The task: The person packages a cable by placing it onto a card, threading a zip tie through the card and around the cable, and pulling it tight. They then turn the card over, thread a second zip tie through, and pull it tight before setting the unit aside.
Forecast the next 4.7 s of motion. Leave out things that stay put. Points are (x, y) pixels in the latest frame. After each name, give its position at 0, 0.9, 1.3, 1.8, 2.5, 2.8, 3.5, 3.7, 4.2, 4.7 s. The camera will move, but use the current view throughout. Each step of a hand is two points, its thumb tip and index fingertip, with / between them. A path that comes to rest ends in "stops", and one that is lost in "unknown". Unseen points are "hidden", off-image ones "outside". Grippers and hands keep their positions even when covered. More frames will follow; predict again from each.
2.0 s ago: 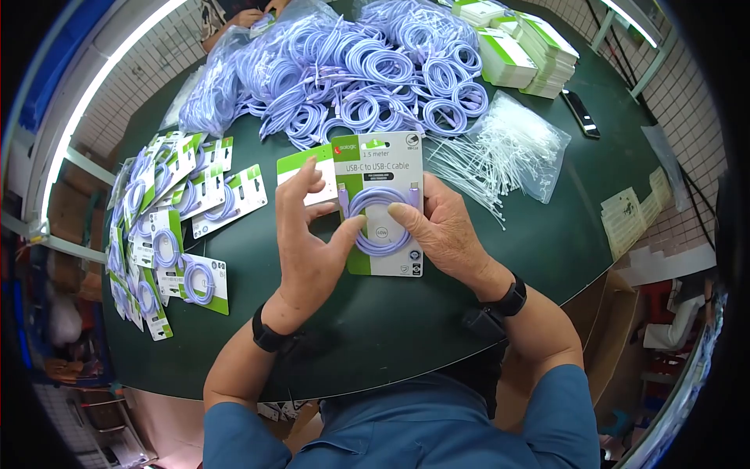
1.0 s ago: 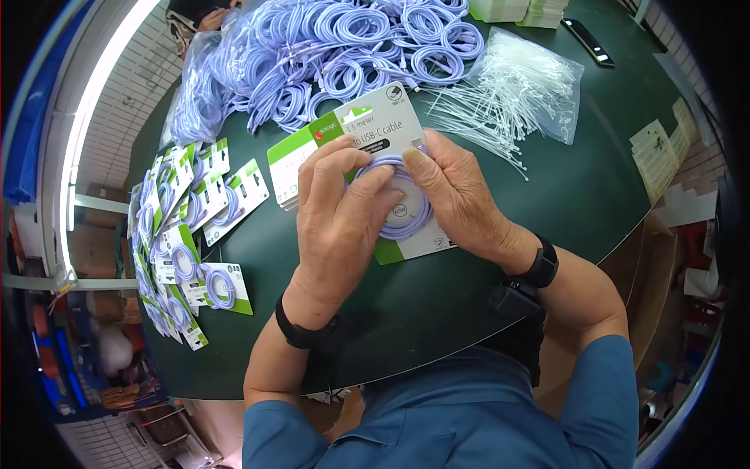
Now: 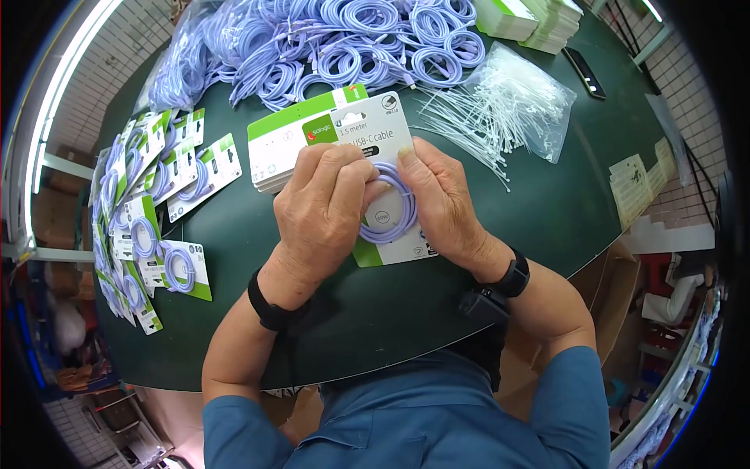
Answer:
green and white packaging card: (375, 181) (354, 170) (346, 174) (373, 156) (382, 151) (381, 155) (409, 155) (409, 156) (418, 132) (374, 172)
coiled lavender USB cable: (379, 203) (361, 190) (352, 191) (376, 164) (388, 167) (389, 172) (408, 180) (408, 181) (412, 158) (386, 186)
left hand: (380, 180)/(367, 173) (358, 165)/(345, 160) (351, 163)/(336, 157) (387, 197)/(380, 170) (398, 211)/(391, 196) (397, 215)/(390, 202) (415, 224)/(415, 203) (413, 226)/(416, 204) (401, 196)/(386, 160) (365, 189)/(343, 129)
right hand: (403, 151)/(374, 158) (377, 172)/(370, 157) (358, 206)/(364, 168) (391, 150)/(384, 142) (398, 148)/(398, 152) (398, 149)/(390, 140) (436, 121)/(410, 113) (433, 123)/(408, 117) (462, 108)/(432, 94) (406, 170)/(402, 108)

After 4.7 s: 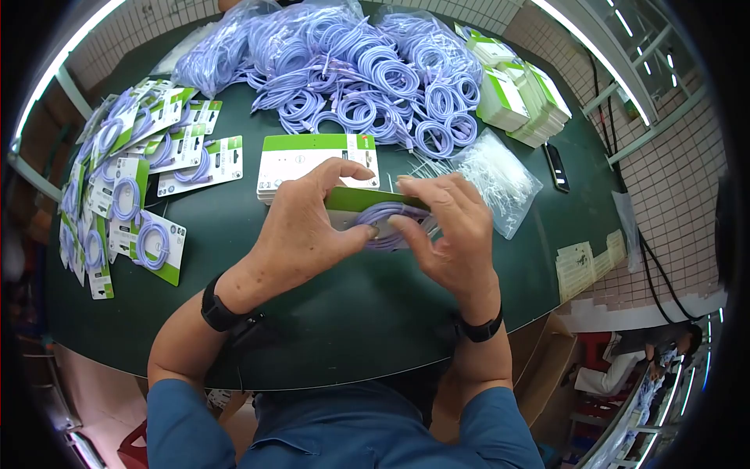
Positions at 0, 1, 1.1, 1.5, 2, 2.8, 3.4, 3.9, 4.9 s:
green and white packaging card: (381, 211) (368, 208) (368, 206) (343, 151) (340, 141) (360, 161) (356, 170) (361, 174) (350, 175)
coiled lavender USB cable: (387, 224) (372, 211) (372, 210) (353, 170) (349, 161) hidden hidden hidden hidden
white zip tie: hidden hidden hidden hidden hidden hidden (462, 160) (445, 168) (426, 201)
left hand: (367, 223)/(366, 171) (361, 198)/(360, 182) (360, 194)/(360, 177) (331, 168)/(328, 146) (329, 164)/(324, 136) (345, 176)/(342, 151) (362, 202)/(362, 181) (364, 206)/(362, 188) (350, 203)/(346, 194)
right hand: (404, 216)/(419, 171) (380, 219)/(392, 175) (391, 209)/(398, 171) (432, 199)/(437, 198) (432, 199)/(439, 199) (437, 191)/(443, 191) (472, 162)/(473, 155) (447, 174)/(449, 166) (428, 185)/(425, 177)

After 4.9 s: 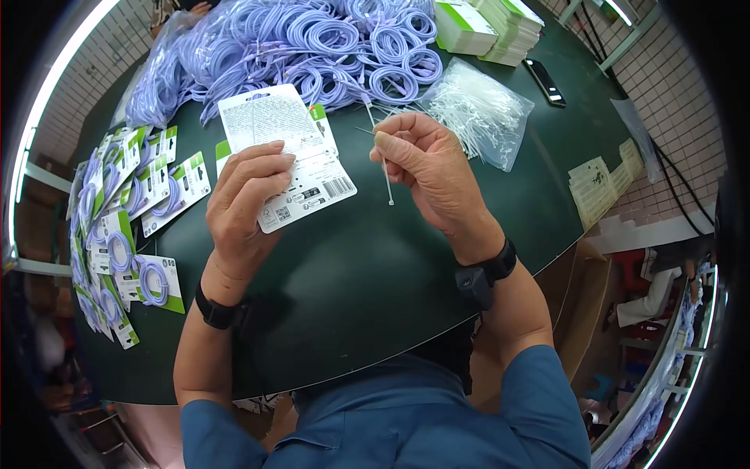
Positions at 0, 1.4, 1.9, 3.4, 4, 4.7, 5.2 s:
green and white packaging card: (286, 158) (278, 162) (280, 165) (363, 284) (313, 215) (323, 217) (308, 195)
coiled lavender USB cable: hidden hidden hidden hidden (318, 218) (322, 223) (315, 199)
white zip tie: (382, 157) (381, 216) (366, 215) (411, 223) (316, 217) (330, 205) (315, 212)
left hand: (298, 186)/(285, 180) (306, 205)/(278, 197) (310, 208)/(282, 200) (365, 281)/(354, 271) (277, 171)/(294, 160) (316, 199)/(319, 169) (289, 185)/(289, 147)
right hand: (377, 139)/(374, 131) (355, 208)/(342, 195) (339, 214)/(326, 208) (379, 263)/(365, 247) (337, 205)/(324, 198) (331, 199)/(338, 196) (322, 239)/(335, 240)

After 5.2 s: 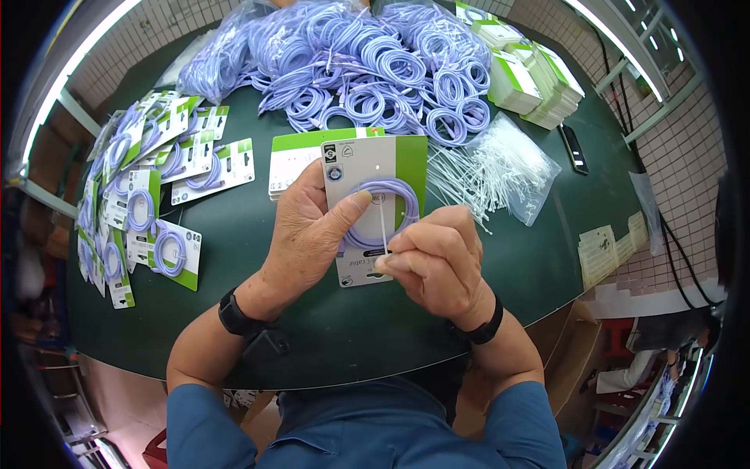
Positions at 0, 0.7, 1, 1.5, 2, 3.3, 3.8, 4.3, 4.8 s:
green and white packaging card: (375, 209) (374, 208) (375, 212) (385, 221) (393, 235) (393, 232) stops
coiled lavender USB cable: (381, 213) (380, 213) (380, 217) (387, 227) (390, 241) (394, 242) (394, 242) (390, 241) (387, 241)
white zip tie: (383, 225) (380, 226) (376, 229) (382, 258) (417, 205) (417, 228) (416, 228) (412, 226) (401, 220)
left hand: (362, 195)/(365, 161) (363, 193)/(366, 164) (364, 196)/(367, 168) (373, 211)/(376, 179) (387, 224)/(391, 193) stops
right hand: (381, 250)/(400, 253) (364, 281)/(389, 275) (361, 283)/(387, 279) (380, 247)/(378, 237) (404, 218)/(419, 208) (411, 219)/(421, 214) (410, 219)/(419, 215) (406, 216)/(412, 211) (404, 213)/(405, 210)

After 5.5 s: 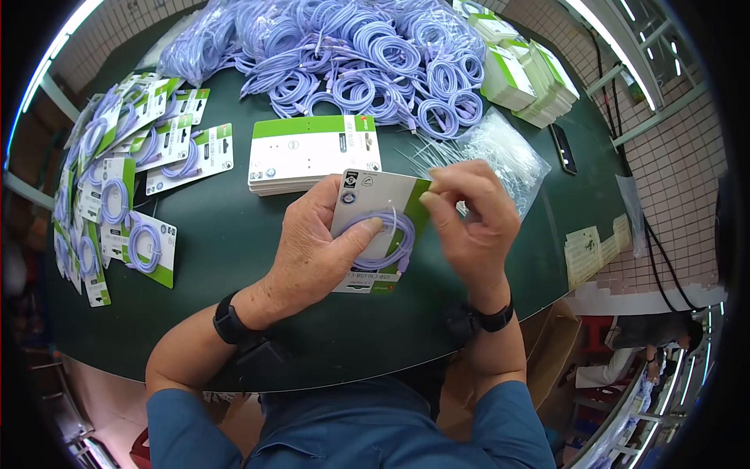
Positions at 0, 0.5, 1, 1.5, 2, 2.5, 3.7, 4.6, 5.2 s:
green and white packaging card: (375, 230) (401, 249) (403, 254) (398, 250) (394, 257) (372, 240) (386, 208) (385, 206) (387, 201)
coiled lavender USB cable: (377, 239) (396, 258) (400, 263) (394, 259) (393, 266) (375, 244) (388, 198) (383, 199) (387, 191)
white zip tie: (394, 218) (407, 245) (409, 249) (394, 238) (388, 236) (375, 211) (380, 166) (377, 166) (387, 157)
left hand: (376, 223)/(376, 192) (389, 248)/(391, 215) (395, 252)/(393, 221) (390, 246)/(390, 213) (401, 248)/(388, 215) (386, 216)/(368, 178) (379, 256)/(399, 232) (382, 236)/(386, 223) (379, 234)/(386, 218)
right hand: (426, 193)/(431, 175) (412, 208)/(399, 209) (420, 219)/(405, 218) (400, 193)/(415, 196) (394, 194)/(419, 196) (431, 169)/(432, 163) (403, 186)/(394, 176) (405, 179)/(387, 182) (406, 170)/(393, 169)

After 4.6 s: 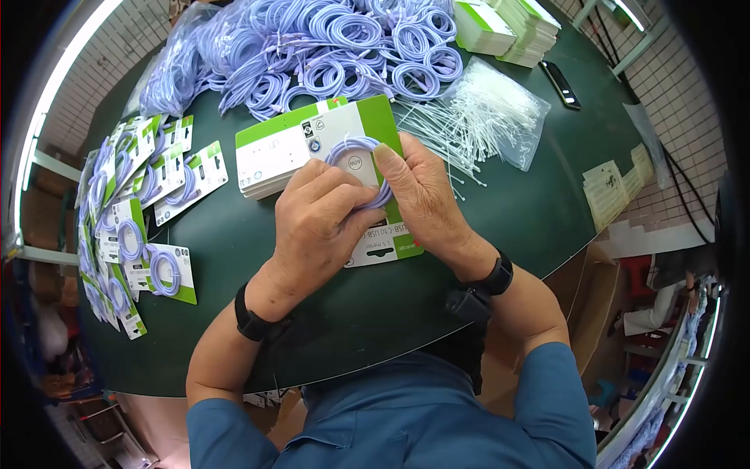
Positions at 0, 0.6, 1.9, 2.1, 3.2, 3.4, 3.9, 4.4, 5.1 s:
green and white packaging card: (362, 181) (363, 174) (370, 160) (371, 155) (211, 169) (125, 145) (108, 170) hidden hidden
coiled lavender USB cable: (359, 174) (361, 165) (372, 155) (374, 151) (201, 153) (110, 146) (100, 177) hidden hidden
white zip tie: (346, 143) (353, 131) (368, 122) (370, 117) (184, 133) hidden hidden hidden hidden
coiled lavender USB cable: hidden hidden hidden hidden hidden hidden (265, 94) (265, 94) (265, 63)
left hand: (371, 211)/(368, 197) (365, 209)/(365, 192) (347, 188)/(346, 162) (331, 164)/(323, 141) (178, 178)/(191, 175) (108, 173)/(119, 165) (187, 166)/(193, 159) (248, 118)/(256, 97) (254, 83)/(246, 86)
right hand: (374, 148)/(362, 156) (375, 139)/(367, 141) (388, 146)/(393, 99) (392, 141)/(398, 95) (381, 153)/(366, 146) (368, 160)/(354, 157) (375, 157)/(364, 154) (377, 156)/(368, 155) (375, 162)/(366, 161)

